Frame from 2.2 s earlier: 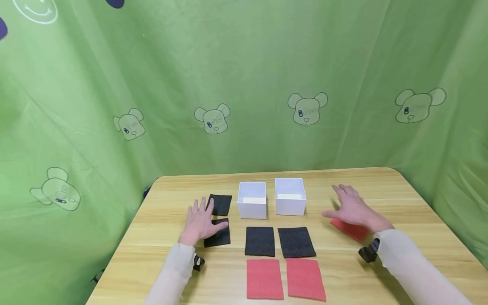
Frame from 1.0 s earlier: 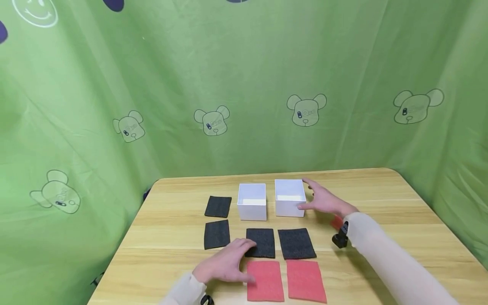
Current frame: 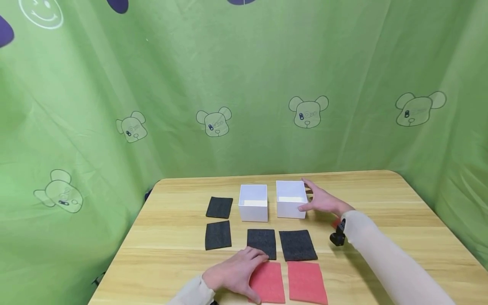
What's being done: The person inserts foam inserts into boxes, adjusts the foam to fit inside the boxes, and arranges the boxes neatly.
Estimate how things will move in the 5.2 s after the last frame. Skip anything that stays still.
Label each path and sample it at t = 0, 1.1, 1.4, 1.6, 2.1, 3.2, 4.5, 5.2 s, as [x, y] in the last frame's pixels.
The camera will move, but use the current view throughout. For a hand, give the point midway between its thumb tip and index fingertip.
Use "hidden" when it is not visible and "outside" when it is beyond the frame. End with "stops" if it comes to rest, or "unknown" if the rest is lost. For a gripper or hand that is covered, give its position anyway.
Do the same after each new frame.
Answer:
black foam square: [262, 243] [262, 243] [262, 244] [262, 244] [261, 243] [268, 219] [289, 195] [295, 194]
left hand: [279, 276] [269, 243] [268, 243] [269, 242] [268, 240] [274, 218] [295, 193] [301, 194]

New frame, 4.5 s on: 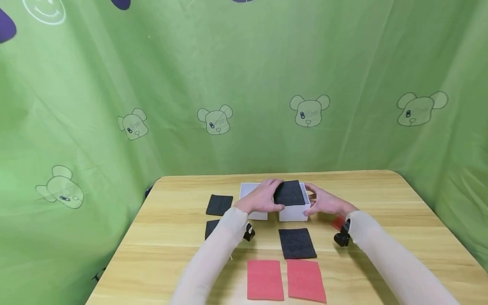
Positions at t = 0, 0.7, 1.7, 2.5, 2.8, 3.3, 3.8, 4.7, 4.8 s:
left hand: [296, 192] [301, 193] [301, 193] [304, 192] [305, 192] [308, 194] [309, 194] stops

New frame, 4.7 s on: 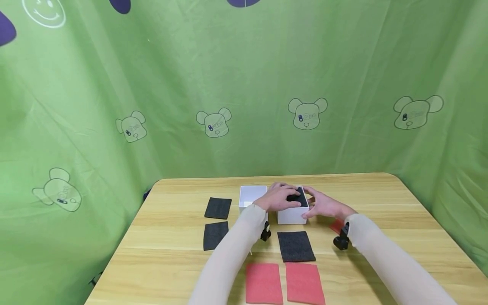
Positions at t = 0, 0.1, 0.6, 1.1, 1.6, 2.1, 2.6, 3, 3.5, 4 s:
left hand: [311, 198] [311, 198] [313, 200] [313, 201] [311, 201] [297, 197] [299, 224] [301, 240] [305, 248] [303, 246]

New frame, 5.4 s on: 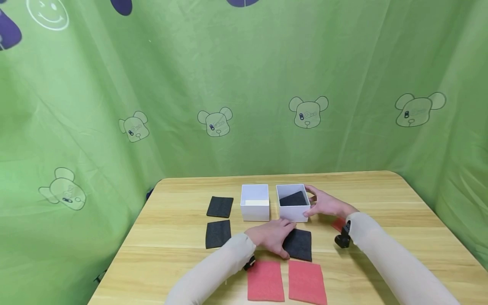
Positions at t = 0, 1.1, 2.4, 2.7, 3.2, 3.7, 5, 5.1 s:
black foam square: [297, 244] [292, 207] [296, 195] stops
open white box: [293, 203] [292, 190] [294, 206] stops
left hand: [304, 238] [299, 207] [301, 195] [302, 195] [305, 196] [308, 194] stops

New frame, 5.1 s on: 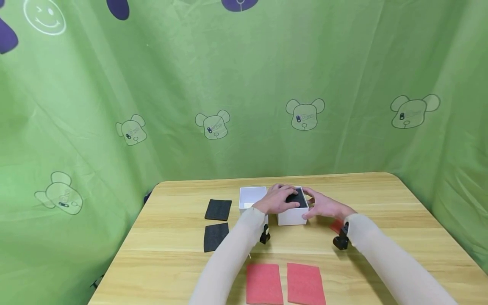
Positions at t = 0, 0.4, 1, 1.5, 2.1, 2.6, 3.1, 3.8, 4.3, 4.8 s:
left hand: [310, 197] [302, 197] [298, 198] [296, 198] [295, 199] [293, 196] [263, 192] [233, 222] [235, 231] [237, 234]

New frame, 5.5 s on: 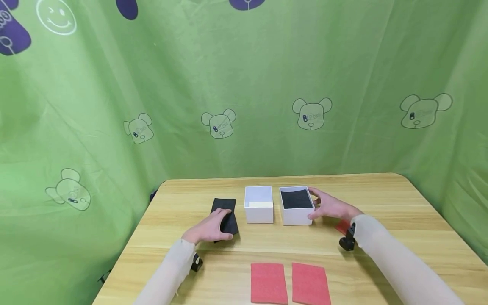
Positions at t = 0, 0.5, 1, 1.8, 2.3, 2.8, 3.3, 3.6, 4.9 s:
black foam square: [229, 224] [223, 206] [239, 198] [282, 197] [299, 198] stops
left hand: [244, 221] [241, 205] [256, 195] [298, 196] [312, 197] [315, 197] stops

